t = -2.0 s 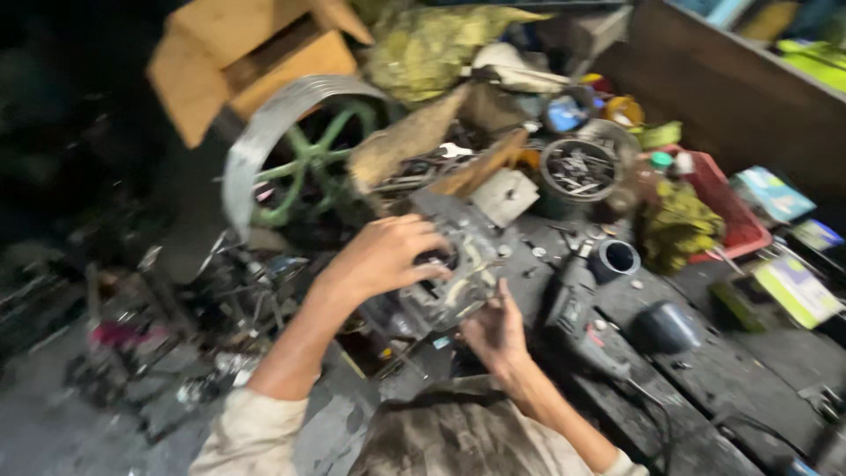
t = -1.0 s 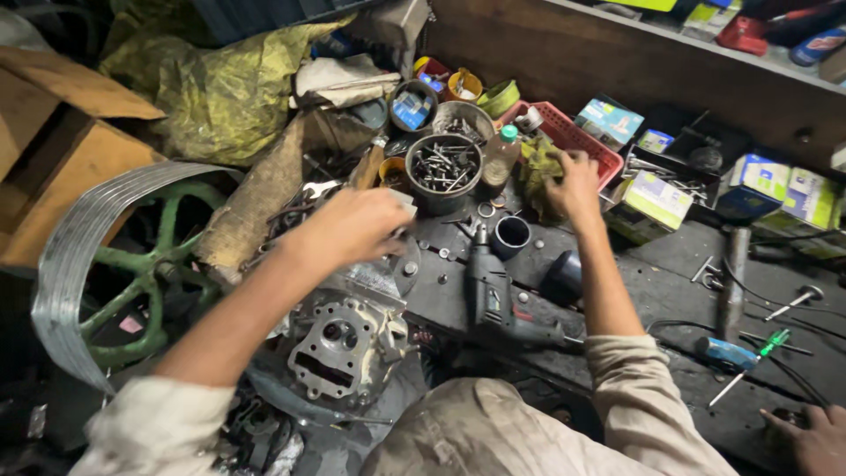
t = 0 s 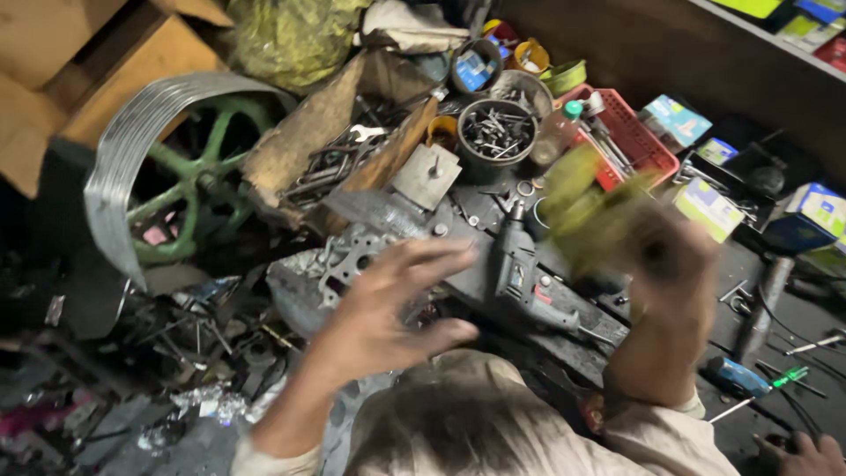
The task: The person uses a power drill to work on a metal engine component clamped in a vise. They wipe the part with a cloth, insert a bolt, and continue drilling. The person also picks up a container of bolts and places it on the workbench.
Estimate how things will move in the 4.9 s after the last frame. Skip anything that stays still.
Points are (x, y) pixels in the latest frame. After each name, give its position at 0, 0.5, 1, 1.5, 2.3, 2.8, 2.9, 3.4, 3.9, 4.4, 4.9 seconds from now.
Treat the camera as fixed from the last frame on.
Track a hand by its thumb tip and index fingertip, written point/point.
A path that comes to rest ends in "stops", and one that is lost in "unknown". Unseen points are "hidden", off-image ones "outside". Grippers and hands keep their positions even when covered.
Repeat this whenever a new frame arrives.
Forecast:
yellow-green cloth: (592, 214) (533, 378) (390, 254) (456, 302) (486, 331) (469, 307) (474, 299) (454, 379) (473, 323) (471, 321) (478, 309)
left hand: (463, 339)/(459, 263) (469, 411)/(471, 373) (459, 357)/(466, 333) (461, 347)/(470, 340) (460, 363)/(475, 343) (466, 365)/(478, 356) (454, 374)/(455, 351) (428, 403)/(422, 378) (462, 386)/(453, 379) (450, 368)/(449, 351) (419, 402)/(425, 381)
right hand: (619, 245)/(620, 225) (562, 374)/(533, 336) (367, 313)/(359, 278) (411, 286)/(388, 261) (425, 297)/(426, 268) (382, 283)/(377, 277) (392, 286)/(380, 285) (471, 385)/(465, 368) (440, 322)/(426, 294) (434, 293)/(405, 294) (476, 274)/(444, 259)

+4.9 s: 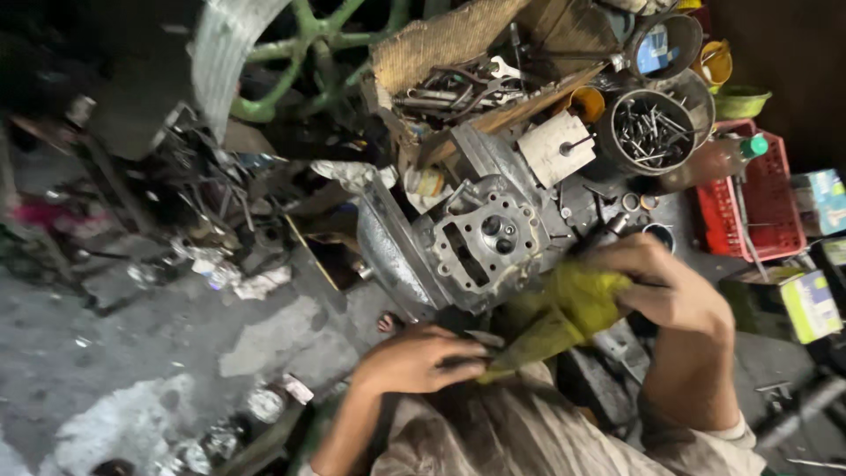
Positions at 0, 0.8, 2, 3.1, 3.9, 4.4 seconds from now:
yellow-green cloth: (562, 311) (604, 243) (617, 208) (681, 200) (544, 385) (473, 393)
left hand: (479, 375)/(487, 356) (375, 235)/(379, 224) (405, 191)/(401, 197) (396, 191)/(385, 193) (460, 415)/(460, 397) (418, 392)/(441, 366)
right hand: (612, 288)/(586, 256) (626, 263)/(614, 245) (579, 287)/(566, 273) (652, 309)/(644, 287) (566, 424)/(562, 400) (499, 427)/(487, 395)

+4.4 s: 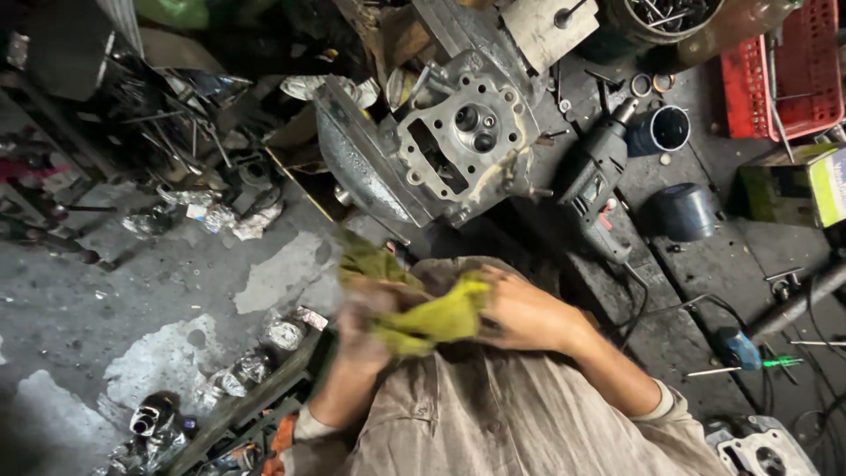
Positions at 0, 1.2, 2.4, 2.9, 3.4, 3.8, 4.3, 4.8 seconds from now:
yellow-green cloth: (420, 311) (505, 154) (622, 246) (814, 75) stops
metal engine valve: (551, 135) (551, 135) (551, 135) (551, 135) (551, 135) (567, 139) (589, 146) (614, 153)
left hand: (375, 313)/(401, 283) (488, 331)/(495, 303) (493, 318)/(502, 295) (486, 295)/(491, 269) (437, 286)/(439, 267) (454, 285)/(457, 268) (478, 248)/(469, 248) (486, 250)/(483, 266)
right hand: (468, 336)/(454, 306) (533, 169)/(512, 144) (628, 229)/(586, 199) (692, 139)/(681, 98) (594, 128)/(629, 118) (563, 143)/(555, 129) (491, 251)/(486, 235) (632, 137)/(650, 111)

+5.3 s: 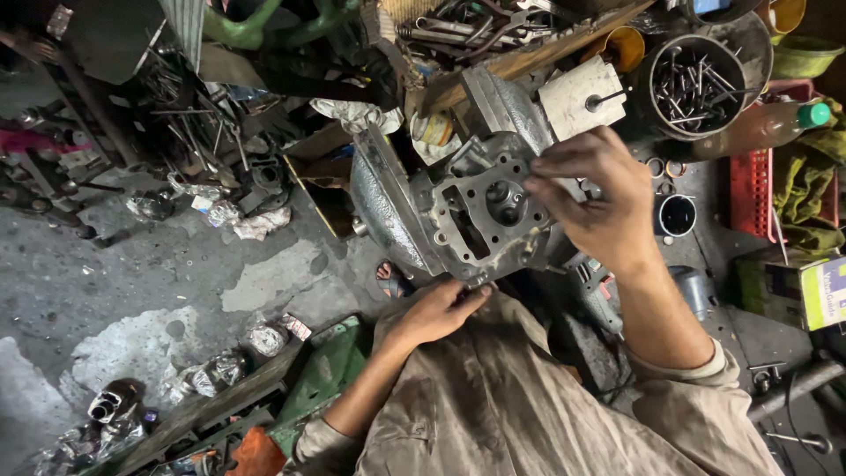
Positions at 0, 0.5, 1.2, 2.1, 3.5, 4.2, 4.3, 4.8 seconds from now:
metal engine valve: (521, 197) (501, 193) (506, 218) (498, 222) stops
left hand: (486, 294)/(487, 285) (491, 296)/(488, 290) (466, 297)/(486, 242) (464, 298)/(492, 235) (463, 300)/(483, 254) (461, 302)/(499, 246) (462, 302)/(510, 254) (464, 297)/(489, 233)
right hand: (526, 183)/(547, 171) (531, 222)/(514, 202) (556, 230)/(547, 213) (534, 256)/(520, 227) (567, 245)/(554, 231) (545, 247)/(541, 197) (543, 234)/(543, 196) (526, 268)/(504, 238)

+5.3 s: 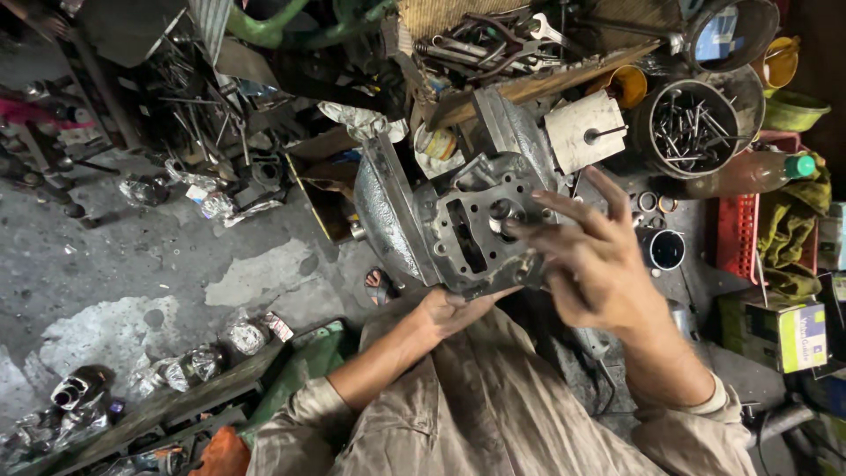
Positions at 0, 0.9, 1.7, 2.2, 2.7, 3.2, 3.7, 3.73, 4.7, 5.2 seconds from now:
metal engine valve: (505, 227) (504, 230) (700, 171) (680, 307) (503, 348) (546, 349) (596, 323) (598, 321) (605, 315) (660, 330)
dark blue round container: (682, 320) (682, 320) (682, 320) (682, 320) (682, 320) (682, 320) (714, 325) (719, 324) (747, 329) (747, 329)
left hand: (463, 303)/(510, 252) (467, 304)/(498, 254) (470, 296)/(498, 251) (371, 343)/(362, 325) (480, 342)/(483, 328) (529, 351)/(527, 339) (602, 332)/(594, 320) (605, 331)/(597, 319) (608, 324)/(600, 313) (629, 351)/(697, 372)
right hand: (554, 257)/(529, 238) (515, 264)/(512, 239) (753, 158)/(809, 134) (685, 318)/(699, 306) (512, 370)/(512, 352) (652, 342)/(691, 329) (705, 343)/(748, 321) (708, 341)/(751, 317) (694, 285)/(714, 272) outside/(782, 295)

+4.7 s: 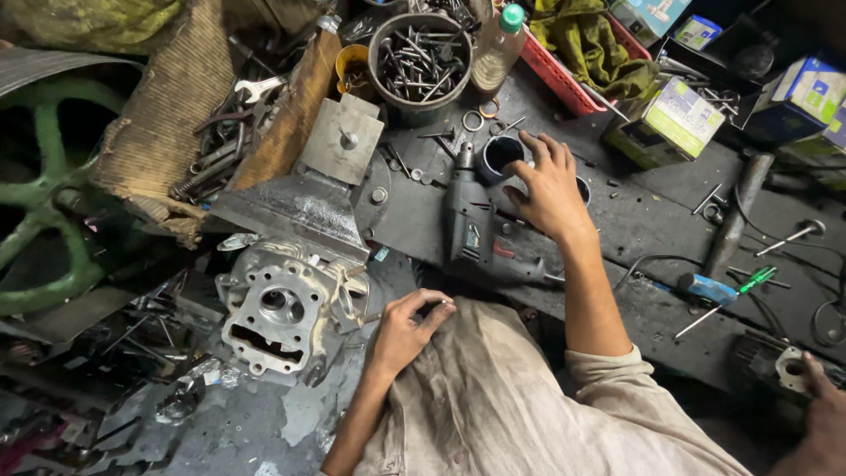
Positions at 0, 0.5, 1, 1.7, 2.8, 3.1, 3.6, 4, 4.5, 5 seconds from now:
metal engine valve: (442, 305) (440, 323) (437, 355) (422, 341) (424, 312) (429, 322) (420, 322) (432, 328) (430, 346) (425, 399)
left hand: (451, 308)/(444, 300) (426, 368)/(454, 365) (436, 340)/(427, 344) (432, 349)/(405, 355) (435, 323)/(401, 324) (423, 329)/(407, 326) (424, 331)/(393, 329) (428, 347)/(404, 349) (431, 364)/(408, 370) (418, 415)/(400, 426)
right hand: (507, 195)/(508, 173) (592, 222)/(496, 215) (545, 307)/(465, 277) (463, 360)/(450, 293) (477, 326)/(463, 299) (489, 219)/(498, 170) (472, 240)/(474, 207) (522, 285)/(442, 268) (469, 362)/(444, 316) (502, 370)/(437, 349)

